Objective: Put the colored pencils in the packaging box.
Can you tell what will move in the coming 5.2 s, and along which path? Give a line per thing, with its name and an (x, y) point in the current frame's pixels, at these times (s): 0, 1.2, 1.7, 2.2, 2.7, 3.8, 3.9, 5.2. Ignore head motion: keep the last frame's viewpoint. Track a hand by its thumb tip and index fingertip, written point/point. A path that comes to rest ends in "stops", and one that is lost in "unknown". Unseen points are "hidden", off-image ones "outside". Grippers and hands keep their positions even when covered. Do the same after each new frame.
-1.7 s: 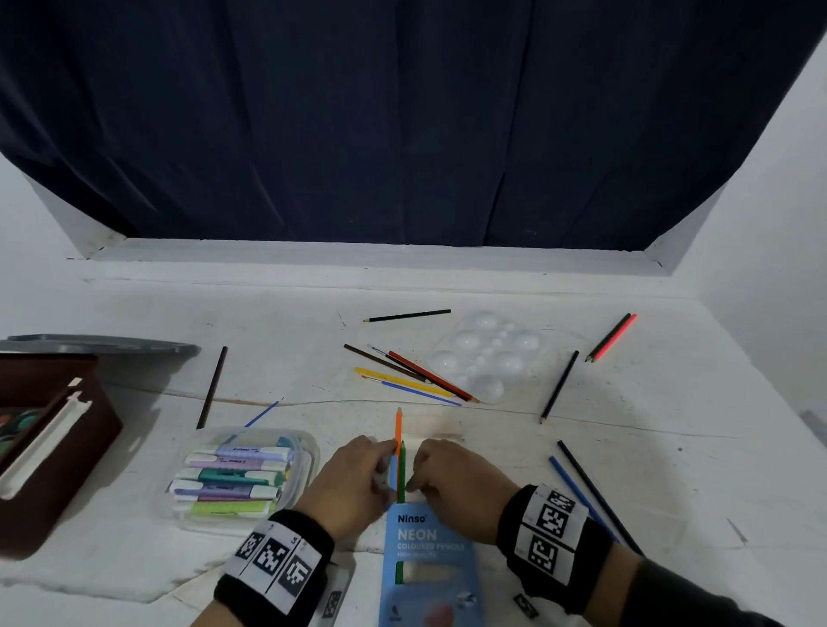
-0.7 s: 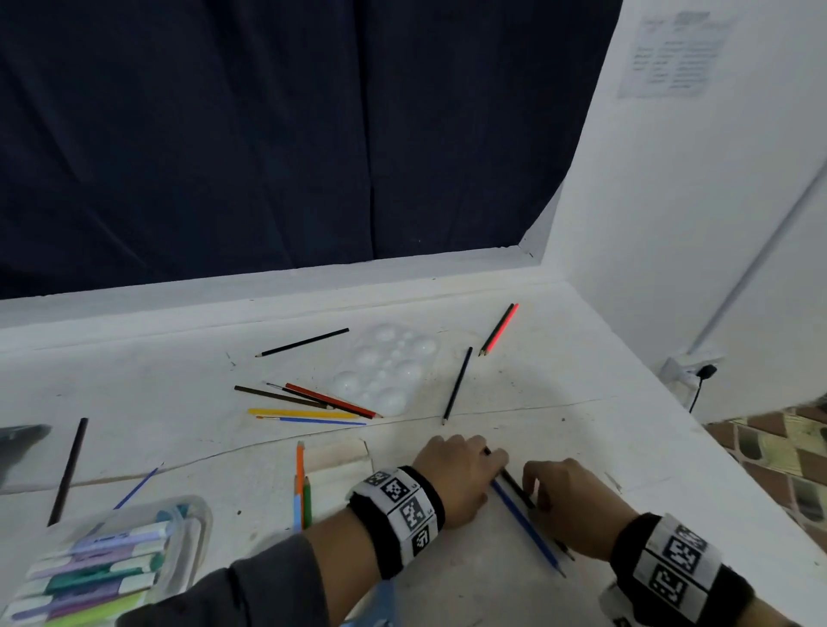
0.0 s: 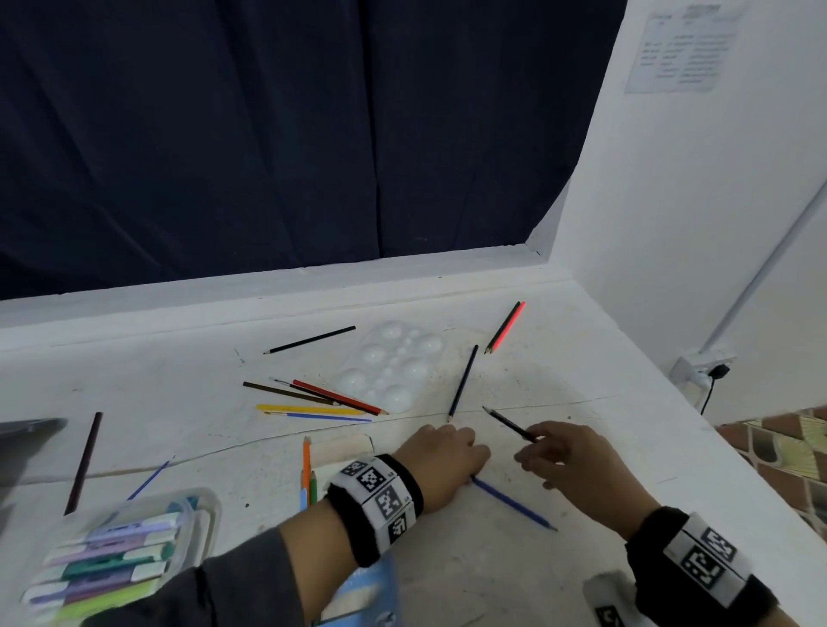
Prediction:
blue pencil: (512, 503) (311, 465) (311, 488) (312, 513) (315, 512) hidden hidden hidden
dark navy pencil: (514, 428) (346, 457) (346, 462) (331, 477) (322, 492) hidden hidden hidden
left hand: (464, 465)/(468, 463) (333, 477)/(307, 470) (331, 516)/(326, 460) (316, 532)/(328, 491) (316, 532)/(316, 481) (349, 462)/(351, 435) (385, 432)/(389, 415) (509, 347)/(490, 346)
right hand: (529, 456)/(521, 444) (351, 449)/(355, 428) (346, 451)/(350, 434) (326, 486)/(326, 458) (329, 512)/(332, 508) (390, 442)/(373, 442) (427, 419)/(413, 420) (522, 326)/(510, 326)

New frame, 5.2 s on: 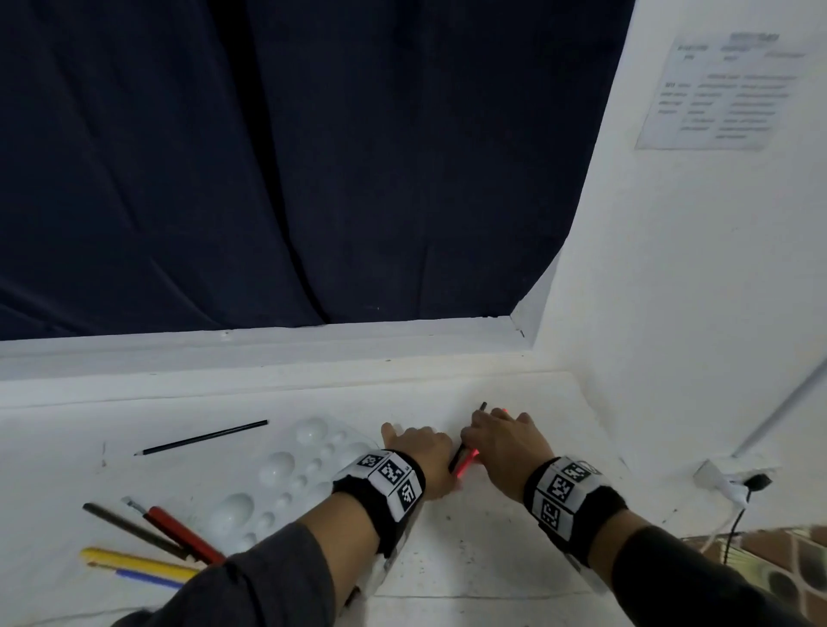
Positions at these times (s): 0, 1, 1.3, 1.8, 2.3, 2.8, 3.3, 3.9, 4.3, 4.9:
dark green pencil: (463, 449) (76, 543) outside outside outside outside outside outside stops
neon pink-red pencil: (468, 462) (331, 573) outside outside outside outside outside outside outside outside
dark purple pencil: (332, 580) (332, 580) (332, 580) (332, 580) (332, 580) (332, 580) (332, 580) (332, 580) (332, 580) (357, 583)
left hand: (461, 476)/(436, 469) outside outside outside outside/(120, 611) outside outside outside outside outside
right hand: (483, 446)/(467, 441) (346, 564)/(338, 570) outside outside outside/(147, 619) outside outside outside outside (381, 592)/(357, 580)

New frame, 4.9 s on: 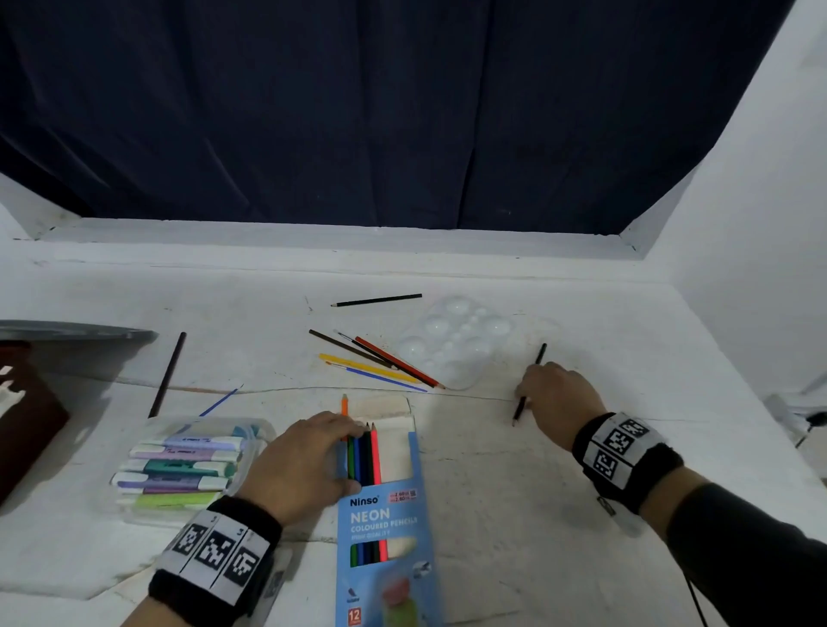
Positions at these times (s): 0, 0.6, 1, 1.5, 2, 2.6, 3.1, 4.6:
dark purple pencil: (529, 384) (489, 375) (496, 387) (485, 390) (459, 381) (412, 406) (409, 411) (385, 455)
red pencil: (398, 362) (407, 368) (415, 378) (418, 367) (376, 349) (376, 428) (379, 448) (380, 457)
black paintbrush: (370, 350) (384, 357) (395, 363) (412, 371) (394, 352) (370, 347) stops
left hand: (362, 482)/(366, 425) (386, 357)/(395, 352) (396, 364)/(394, 359) (397, 356)/(396, 353) (385, 350)/(381, 341) (392, 418)/(371, 406) (394, 457)/(380, 412) (370, 481)/(380, 440)
right hand: (541, 395)/(515, 393) (497, 354)/(499, 360) (511, 367)/(508, 372) (500, 368)/(497, 374) (474, 360)/(472, 359) (417, 385)/(424, 376) (414, 385)/(419, 375) (398, 465)/(391, 476)

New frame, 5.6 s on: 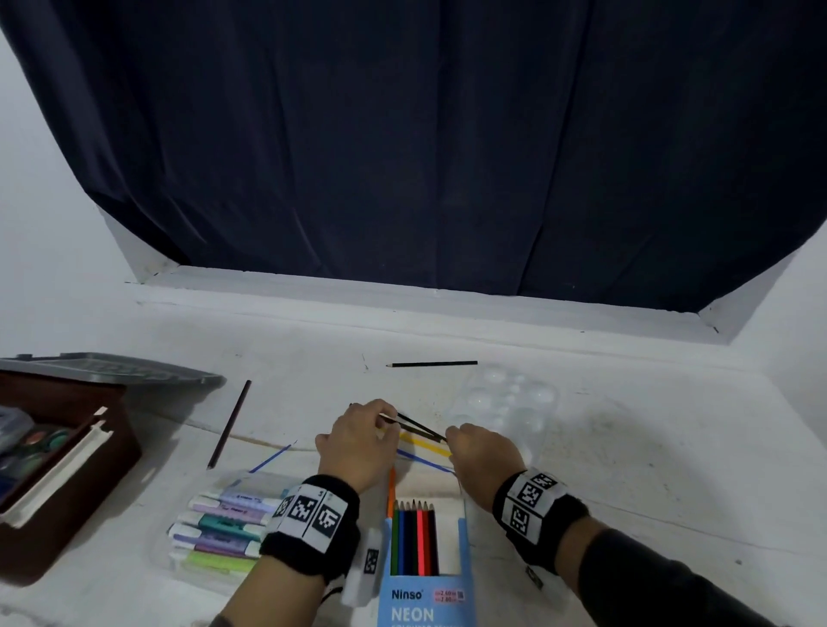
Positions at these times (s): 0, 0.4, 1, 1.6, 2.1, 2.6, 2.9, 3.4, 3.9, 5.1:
dark brown pencil: (413, 429) (414, 427) (437, 400) (437, 479) (439, 526) (439, 539) stops
yellow pencil: (426, 445) (457, 437) (515, 452) (462, 506) (456, 508) (449, 524) (447, 535) (448, 546) stops
reddish-brown pencil: (230, 424) (230, 424) (230, 424) (230, 424) (230, 424) (230, 424) (230, 424) (230, 424) (230, 424) (278, 337)
black pencil: (433, 363) (433, 363) (433, 363) (433, 363) (433, 363) (433, 363) (433, 363) (433, 363) (433, 363) (390, 331)
left hand: (392, 417)/(400, 415) (410, 436)/(418, 423) (418, 399)/(418, 406) (439, 443)/(432, 438) (451, 512)/(430, 493) (435, 547)/(439, 498) (428, 551)/(427, 517) (423, 553)/(417, 533) (318, 448)/(324, 421) (261, 360)/(282, 352)
right hand: (462, 455)/(454, 445) (507, 442)/(508, 447) (536, 401)/(527, 411) (472, 427)/(469, 438) (447, 467)/(450, 435) (444, 500)/(438, 459) (441, 522)/(443, 487) (442, 552)/(439, 527) (393, 443)/(391, 437) (408, 332)/(399, 331)

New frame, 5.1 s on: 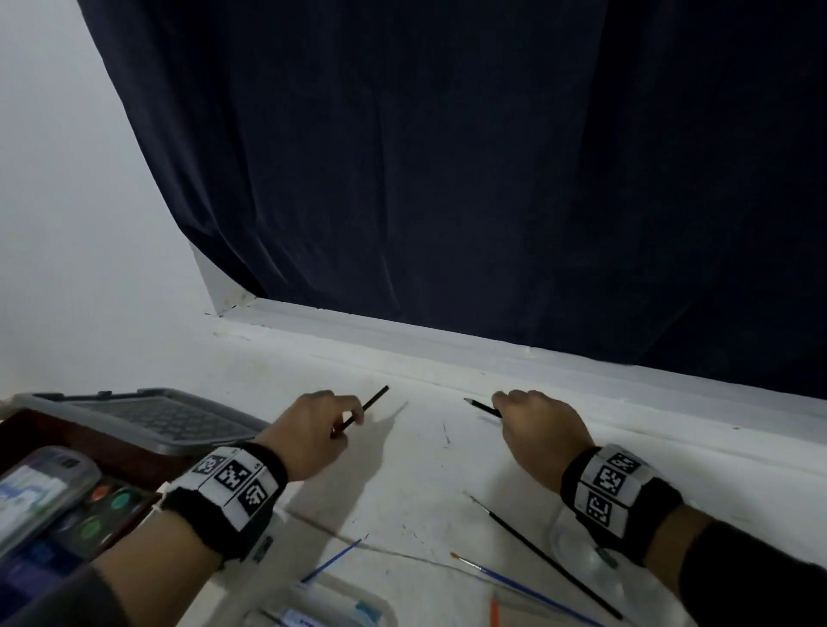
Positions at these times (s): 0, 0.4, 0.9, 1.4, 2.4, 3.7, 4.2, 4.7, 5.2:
blue colored pencil box: (532, 617) (532, 617) (532, 617) (532, 617) (532, 617) (532, 617) (532, 617) outside outside
orange pencil: (495, 613) (495, 613) (495, 613) (495, 613) (495, 613) (495, 613) (495, 613) (495, 613) outside
reddish-brown pencil: (360, 410) (461, 476) outside outside outside outside outside outside outside
black pencil: (488, 410) (574, 498) outside outside outside outside outside outside outside
left hand: (339, 435)/(362, 427) (431, 484)/(457, 478) outside/(472, 623) (575, 567)/(579, 581) outside outside outside outside outside
right hand: (513, 415)/(500, 411) (565, 474)/(562, 481) outside (647, 585)/(652, 556) outside/(573, 551) outside outside outside outside

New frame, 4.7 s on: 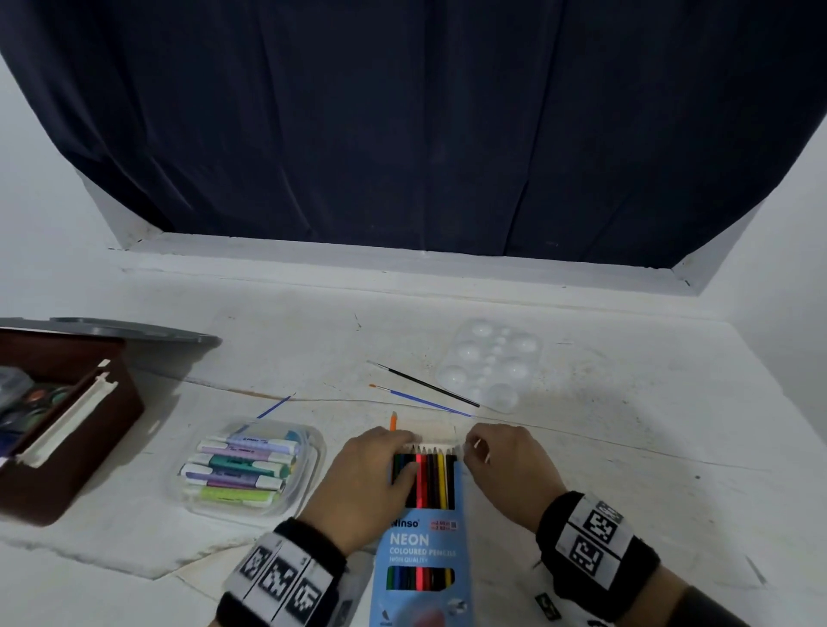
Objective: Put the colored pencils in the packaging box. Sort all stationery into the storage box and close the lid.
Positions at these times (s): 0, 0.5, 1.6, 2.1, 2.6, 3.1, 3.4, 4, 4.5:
blue colored pencil box: (423, 553) (420, 548) (450, 413) (455, 416) (442, 410) (436, 420) (420, 418) (329, 404) (69, 382)
orange pencil: (394, 423) (387, 430) (409, 354) (412, 357) hidden hidden hidden hidden hidden
green pencil: (390, 578) (387, 575) (419, 368) (423, 370) (409, 423) (368, 424) (343, 425) (293, 426) (13, 412)
blue pencil: (397, 578) (394, 575) (427, 368) (430, 371) (416, 424) (375, 422) (350, 422) (300, 420) (13, 405)
neon pink-red pencil: (420, 482) (413, 476) (451, 365) (456, 368) (435, 425) (419, 420) (400, 421) (302, 407) outside
dark purple pencil: (430, 482) (426, 476) (464, 368) (468, 373) hidden hidden hidden hidden hidden
red pencil: (425, 482) (419, 476) (460, 365) (463, 368) (442, 426) (426, 419) (407, 420) (308, 403) outside
dark brown pencil: (437, 482) (431, 476) (472, 369) (476, 373) hidden hidden hidden hidden hidden
yellow pencil: (442, 482) (437, 474) (481, 367) (485, 372) (465, 428) (456, 420) hidden hidden hidden
reddish-brown pencil: (447, 482) (442, 478) (491, 365) (494, 370) hidden hidden hidden hidden hidden
black pencil: (452, 482) (446, 478) (496, 366) (499, 371) hidden hidden hidden hidden hidden
left hand: (419, 460)/(423, 431) (401, 469)/(408, 439) (415, 319)/(420, 290) (415, 317)/(428, 337) (416, 367)/(423, 341) (397, 393)/(404, 367) (362, 388)/(371, 353) (212, 382)/(216, 331) outside
right hand: (464, 439)/(470, 452) (440, 460)/(456, 460) (505, 321)/(505, 296) (515, 334)/(503, 325) (479, 373)/(477, 356) (470, 408)/(464, 382) (448, 404)/(471, 368) (350, 379)/(335, 368) outside

